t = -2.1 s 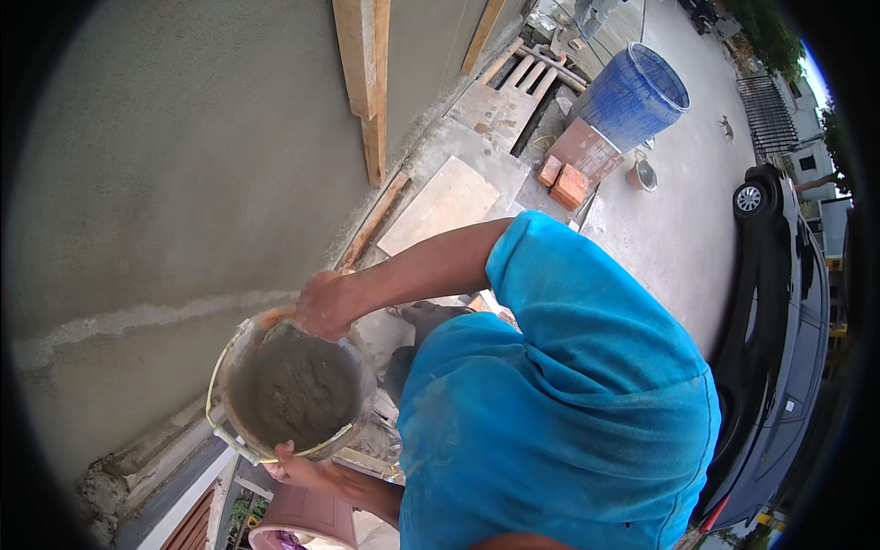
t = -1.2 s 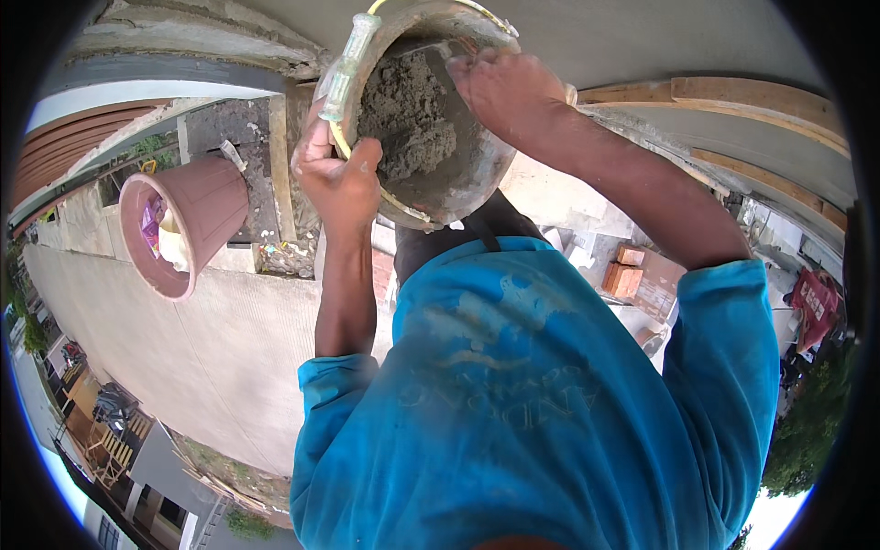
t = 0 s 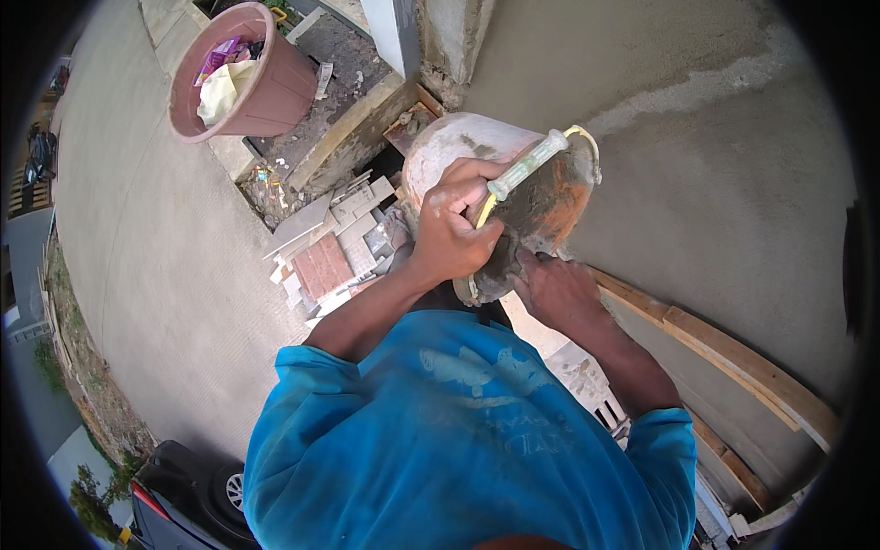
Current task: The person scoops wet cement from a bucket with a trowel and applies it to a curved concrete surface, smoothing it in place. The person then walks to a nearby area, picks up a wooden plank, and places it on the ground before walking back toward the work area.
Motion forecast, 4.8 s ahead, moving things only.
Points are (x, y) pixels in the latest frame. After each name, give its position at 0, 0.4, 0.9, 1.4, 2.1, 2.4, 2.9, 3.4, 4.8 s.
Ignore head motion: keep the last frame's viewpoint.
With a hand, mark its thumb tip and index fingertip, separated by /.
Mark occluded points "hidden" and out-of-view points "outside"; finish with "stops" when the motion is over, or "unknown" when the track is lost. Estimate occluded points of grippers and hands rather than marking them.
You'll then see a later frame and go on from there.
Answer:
cement bucket with yellow handle: (498, 192) (493, 166) (465, 158) (433, 148) (457, 140) (475, 161) (489, 169) (511, 184) (292, 159)
trowel with wooden handle: (512, 254) (503, 260) (486, 212) (487, 163) (490, 192) (539, 188) (516, 183) (475, 224) (536, 108)
left hand: (495, 222)/(487, 218) (466, 240)/(468, 225) (439, 184)/(440, 166) (375, 171)/(389, 135) (414, 160)/(429, 111) (420, 179)/(440, 138) (421, 177)/(431, 131) (436, 170)/(452, 120) (256, 206)/(249, 190)
right hand: (524, 274)/(536, 255) (511, 257)/(511, 261) (501, 236)/(513, 215) (492, 206)/(507, 202) (496, 248)/(506, 230) (531, 235)/(536, 241) (522, 247)/(534, 234) (479, 273)/(491, 286) (493, 111)/(501, 101)

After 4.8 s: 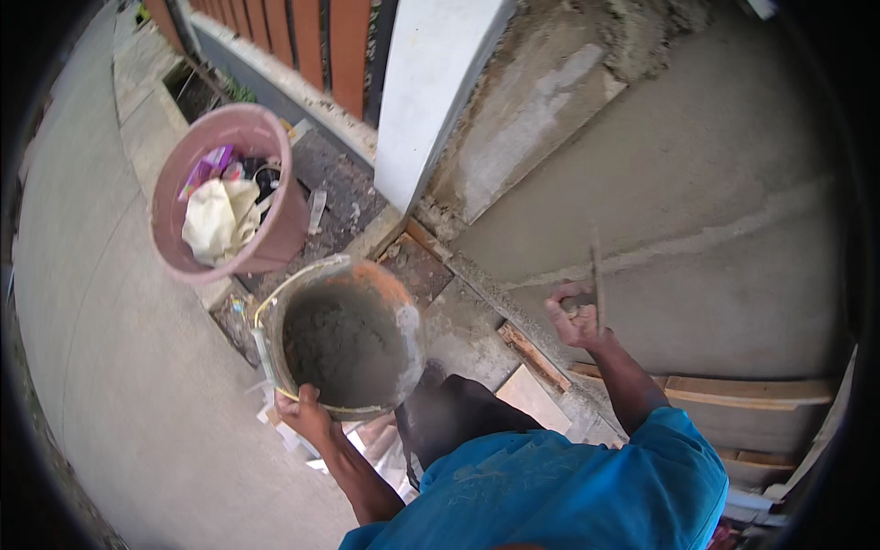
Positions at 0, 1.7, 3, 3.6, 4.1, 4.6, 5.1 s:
cement bucket with yellow handle: (344, 337) (311, 469) (512, 310) (538, 310) (447, 240) (369, 244) (393, 251)
trowel with wooden handle: (595, 282) (627, 279) (467, 340) (499, 339) (655, 169) (668, 36) (581, 174)
left hand: (310, 392)/(293, 371) (305, 532)/(273, 523) (447, 348)/(439, 304) (487, 328)/(500, 290) (378, 243)/(375, 208) (308, 229)/(310, 205) (322, 261)/(319, 232)
right hand: (559, 286)/(563, 275) (619, 310)/(630, 304) (509, 374)/(509, 362) (503, 373)/(506, 388) (633, 224)/(612, 231) (631, 32)/(631, 48) (574, 235)/(571, 234)

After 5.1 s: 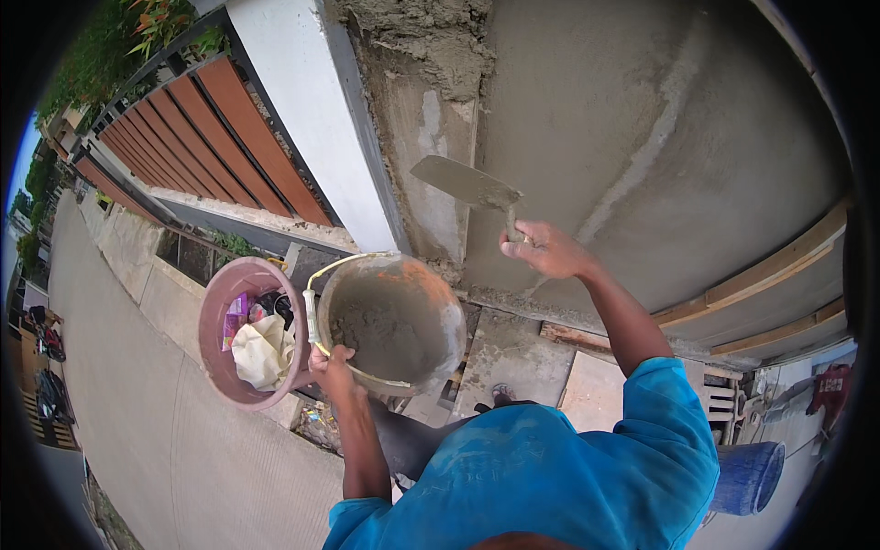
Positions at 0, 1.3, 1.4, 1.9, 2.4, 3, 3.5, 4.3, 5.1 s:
cement bucket with yellow handle: (390, 324) (442, 320) (443, 322) (451, 326) (477, 304) (496, 306) (509, 312) (510, 354) (545, 425)
trowel with wooden handle: (488, 194) (486, 290) (482, 326) (493, 303) (487, 326) (503, 307) (559, 286) (514, 359) (486, 398)
left hand: (345, 354)/(334, 336) (428, 342)/(419, 317) (431, 351)/(425, 325) (436, 356)/(432, 334) (441, 343)/(428, 313) (452, 344)/(440, 313) (484, 348)/(470, 319) (470, 392)/(447, 365) (536, 466)/(506, 459)
right hand: (505, 246)/(511, 241) (502, 309)/(501, 296) (491, 336)/(493, 327) (510, 327)/(519, 315) (525, 350)/(520, 333) (540, 340)/(540, 323) (607, 310)/(600, 285) (561, 354)/(551, 347) (535, 381)/(507, 378)

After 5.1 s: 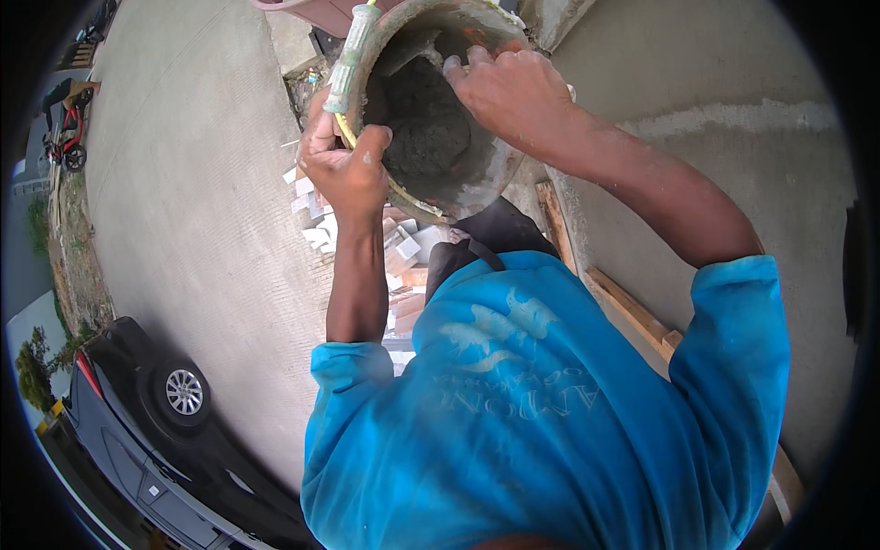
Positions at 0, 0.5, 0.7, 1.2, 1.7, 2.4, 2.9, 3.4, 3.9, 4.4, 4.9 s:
cement bucket with yellow handle: (437, 107) (467, 86) (456, 84) (457, 47) (426, 45) (477, 93) (474, 149) (461, 144) (411, 133) (420, 139) (462, 127)
trowel with wooden handle: (424, 49) (524, 108) (545, 146) (504, 67) (487, 116) (484, 110) (485, 170) (508, 138) (495, 104) (492, 136) (478, 152)
left hand: (377, 134)/(364, 94) (455, 131)/(453, 106) (474, 133)/(458, 137) (447, 77)/(435, 75) (418, 60)/(406, 61) (405, 125)/(403, 92) (435, 161)/(431, 141) (437, 154)/(435, 145) (387, 155)/(374, 147) (395, 153)/(391, 145) (450, 152)/(448, 139)
right hand: (483, 91)/(462, 59) (530, 120)/(527, 112) (528, 133)/(526, 149) (539, 84)/(516, 55) (496, 115)/(489, 92) (499, 146)/(500, 121) (512, 197)/(507, 186) (517, 163)/(522, 155) (493, 121)/(500, 115) (509, 147)/(517, 138) (501, 155)/(505, 146)

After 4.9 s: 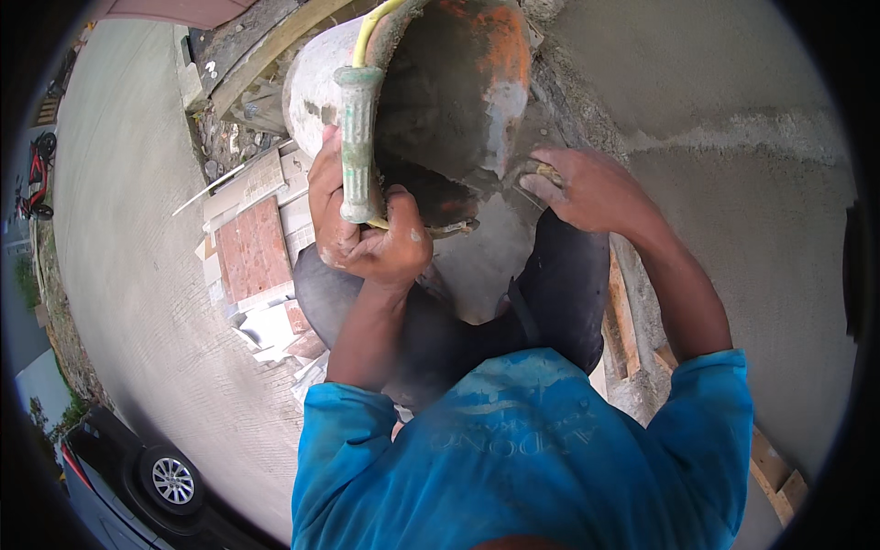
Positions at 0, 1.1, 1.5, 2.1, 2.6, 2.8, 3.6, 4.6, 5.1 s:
cement bucket with yellow handle: (410, 107) (339, 135) (358, 135) (446, 62) (459, 78) (423, 75) (358, 111) (408, 101) (431, 106)
trowel with wooden handle: (474, 179) (423, 81) outside (496, 109) (495, 91) (479, 80) outside (385, 135) (429, 127)
left hand: (388, 198)/(370, 156) (289, 173)/(276, 152) (303, 167)/(293, 151) (432, 164)/(431, 142) (402, 124)/(386, 95) (365, 111)/(351, 96) (303, 156)/(292, 141) (317, 119)/(304, 98) (333, 124)/(323, 105)
right hand: (537, 179)/(540, 153) (502, 92)/(506, 78) (637, 5)/(646, 21) (512, 123)/(526, 107) (528, 115)/(544, 103) (515, 101)/(531, 88) outside (456, 175)/(437, 139) (501, 166)/(476, 127)

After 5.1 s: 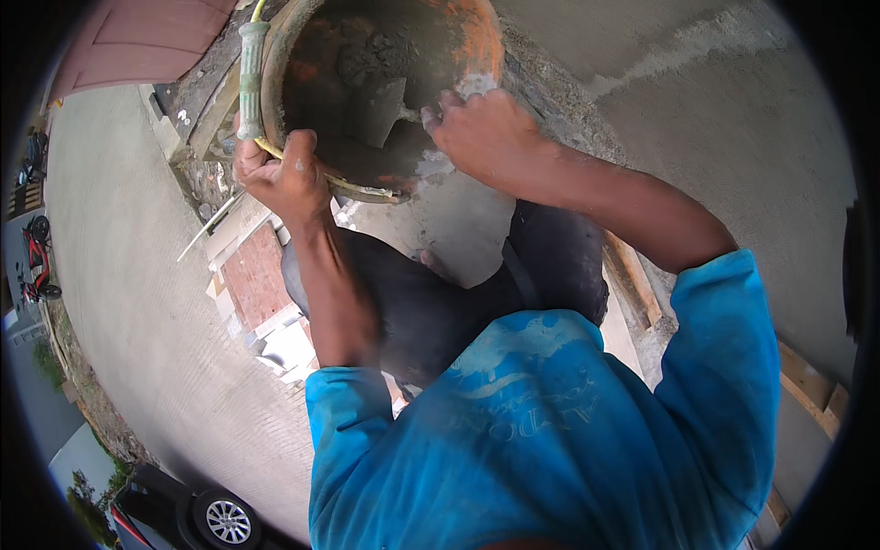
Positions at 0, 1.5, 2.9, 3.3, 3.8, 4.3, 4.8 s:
cement bucket with yellow handle: (381, 89) (372, 62) (346, 74) (311, 113) (334, 96) (342, 49) (338, 36)
trowel with wooden handle: (389, 111) (468, 42) (407, 70) (452, 38) outside (382, 6) (421, 14)
left hand: (298, 124)/(286, 110) (337, 135)/(321, 102) (324, 106)/(310, 98) (273, 152)/(262, 148) (299, 134)/(284, 125) (327, 111)/(310, 78) (320, 113)/(317, 81)
right hand: (464, 132)/(433, 102) (516, 74)/(527, 44) (445, 83)/(457, 66) (486, 24)/(489, 36) (552, 17)/(558, 9) (434, 48)/(414, 17) (439, 60)/(437, 33)

